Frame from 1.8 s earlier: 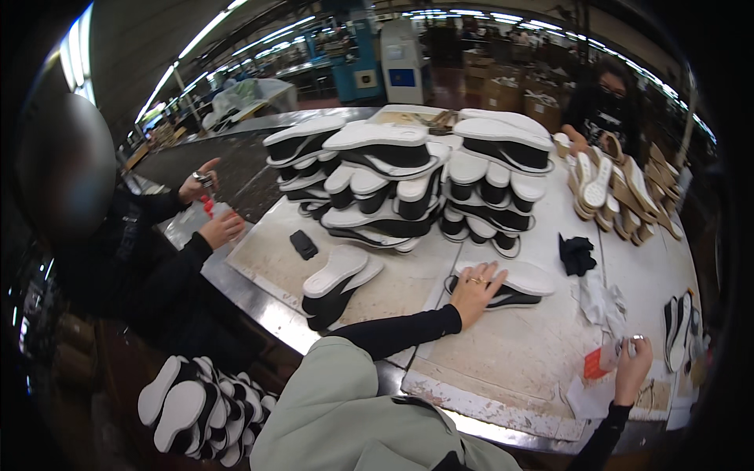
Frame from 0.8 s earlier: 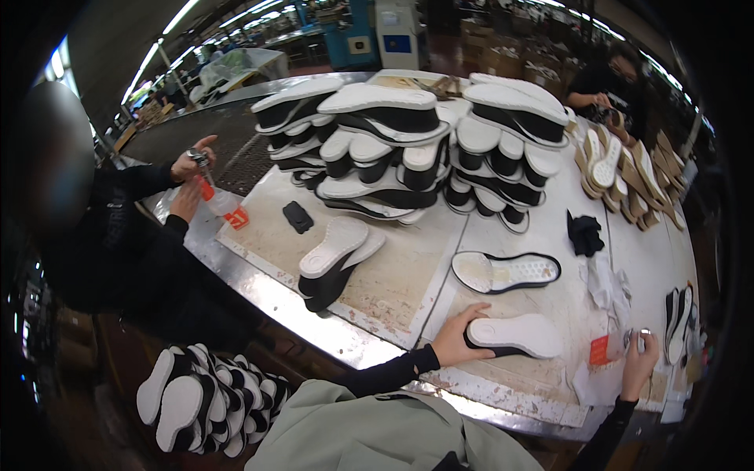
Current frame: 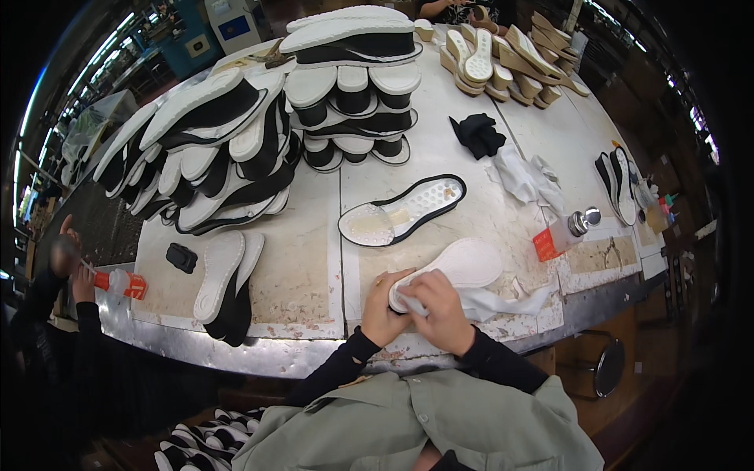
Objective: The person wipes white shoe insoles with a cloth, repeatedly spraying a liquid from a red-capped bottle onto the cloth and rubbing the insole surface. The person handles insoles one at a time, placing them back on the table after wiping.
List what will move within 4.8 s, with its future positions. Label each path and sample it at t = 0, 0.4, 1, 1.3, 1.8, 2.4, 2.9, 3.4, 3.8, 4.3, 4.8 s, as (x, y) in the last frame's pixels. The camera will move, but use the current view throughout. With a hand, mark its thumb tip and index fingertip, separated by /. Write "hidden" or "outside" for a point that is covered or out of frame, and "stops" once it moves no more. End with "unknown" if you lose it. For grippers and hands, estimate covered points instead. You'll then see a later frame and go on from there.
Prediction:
white and black wedge sole: (454, 268) (454, 274) (439, 280) (428, 284) stops
white wiping cloth: (497, 303) (488, 322) (466, 293) (536, 307) (583, 300) (583, 300) (580, 301) stops
left hand: (424, 309)/(412, 273) (423, 314)/(414, 273) (423, 319)/(409, 290) (410, 321)/(389, 293) stops
right hand: (406, 304)/(405, 294) (416, 320)/(408, 310) (454, 284)/(459, 277) (565, 250)/(567, 249) (583, 224)/(586, 221) (581, 223)/(584, 220) (579, 256)/(575, 222) (582, 262)/(580, 220) stops

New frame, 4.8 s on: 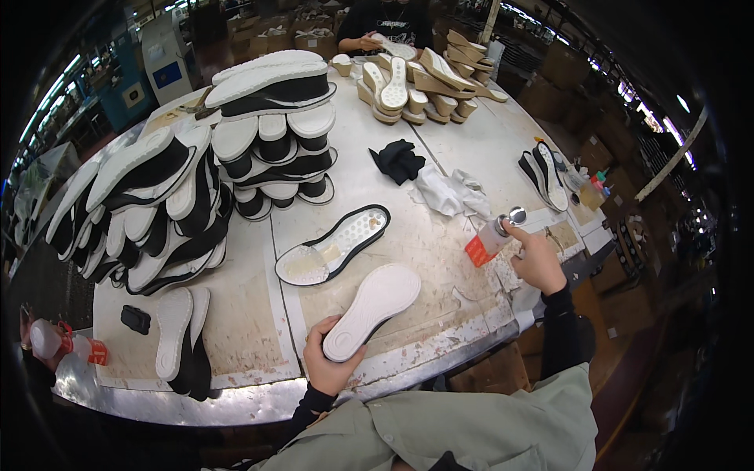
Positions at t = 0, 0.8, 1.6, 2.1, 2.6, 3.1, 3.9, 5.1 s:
pump bottle with metal lid and red label: (488, 241) (488, 241) (483, 235) (461, 224) (462, 229) (462, 228) (462, 225) (546, 213)
white wiping cloth: (518, 292) (516, 297) (461, 299) stops
left hand: (364, 347)/(336, 324) (364, 347)/(336, 325) (363, 346)/(336, 324) (364, 345)/(337, 323) (364, 345)/(336, 321) (369, 341)/(342, 317) (372, 335)/(345, 310) (361, 346)/(335, 323)
right hand: (519, 257)/(506, 221) (513, 253)/(535, 218) (472, 241)/(492, 223) (454, 241)/(478, 199) (458, 232)/(473, 210) (455, 227)/(473, 206) (464, 219)/(476, 198) (544, 199)/(562, 187)

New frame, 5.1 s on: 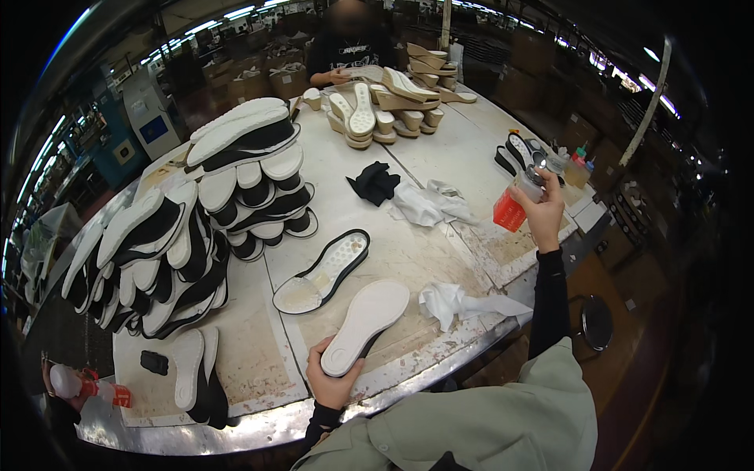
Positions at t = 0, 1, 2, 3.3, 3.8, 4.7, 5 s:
pump bottle with metal lid and red label: (518, 201) (503, 204) stops
white wiping cloth: (459, 305) (459, 305) (459, 305) (524, 254) (522, 248) (435, 312) (423, 318)
right hand: (514, 188)/(530, 172) (520, 194)/(525, 184) (437, 275)/(448, 270) (511, 183)/(513, 181) (508, 177)/(510, 174) (354, 343)/(352, 335) (347, 362)/(345, 356)

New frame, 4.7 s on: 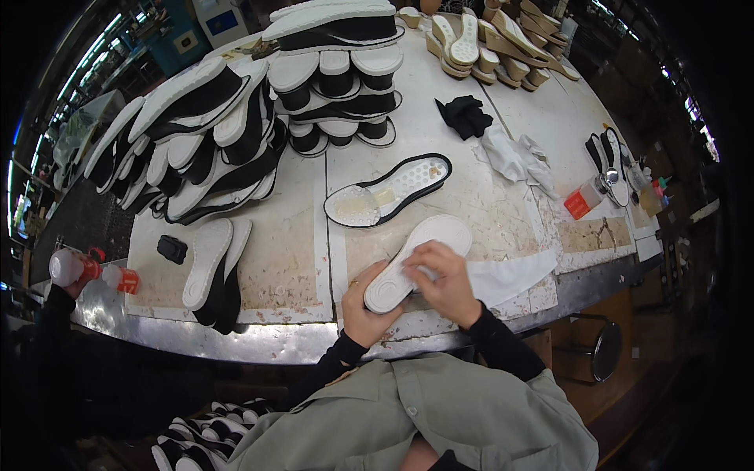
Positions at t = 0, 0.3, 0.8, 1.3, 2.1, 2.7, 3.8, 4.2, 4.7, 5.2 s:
white and black wedge sole: (415, 253) (433, 253) (414, 261) (359, 266) (276, 274) (264, 275) stops
white wiping cloth: (504, 278) (492, 279) (508, 270) (482, 270) (466, 296) (468, 315) (456, 338) (512, 296) (529, 298) (543, 308)
right hand: (404, 278)/(405, 269) (390, 297)/(391, 290) (412, 275)/(417, 274) (466, 220)/(468, 220) (484, 226)/(485, 227) (490, 225)/(490, 217) (485, 227)/(485, 221) (459, 234)/(468, 221) (461, 233)/(472, 221) (473, 226)/(483, 218)

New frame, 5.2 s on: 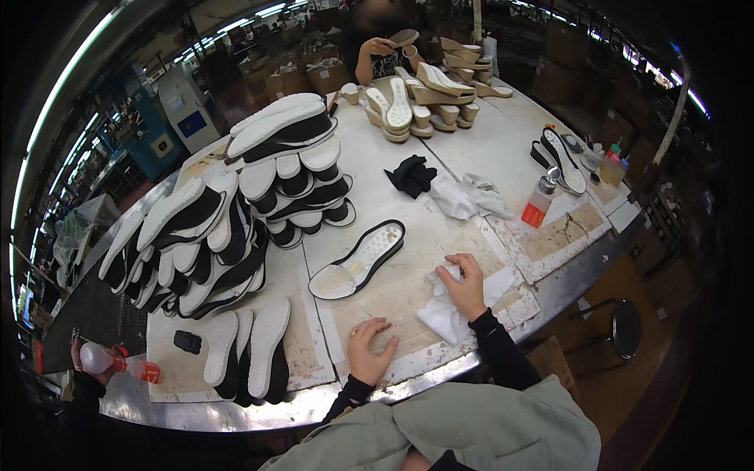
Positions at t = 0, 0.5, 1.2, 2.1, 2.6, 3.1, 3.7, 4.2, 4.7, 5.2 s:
pump bottle with metal lid and red label: (538, 203) (538, 203) (541, 202) (399, 278) (187, 374) (182, 381) stops
left hand: (396, 339)/(387, 327) (404, 334)/(396, 321) (405, 329)/(396, 318) (394, 310)/(355, 264) (226, 371)/(185, 358) (195, 371)/(175, 385) (210, 390)/(187, 403) (181, 402)/(162, 386) (213, 404)/(206, 410) (215, 400)/(207, 407)
right hand: (440, 270)/(447, 261) (453, 266)/(456, 257) (536, 204)/(562, 188) (425, 279)/(419, 224) (367, 320)/(350, 287) (394, 318)/(389, 308) stops

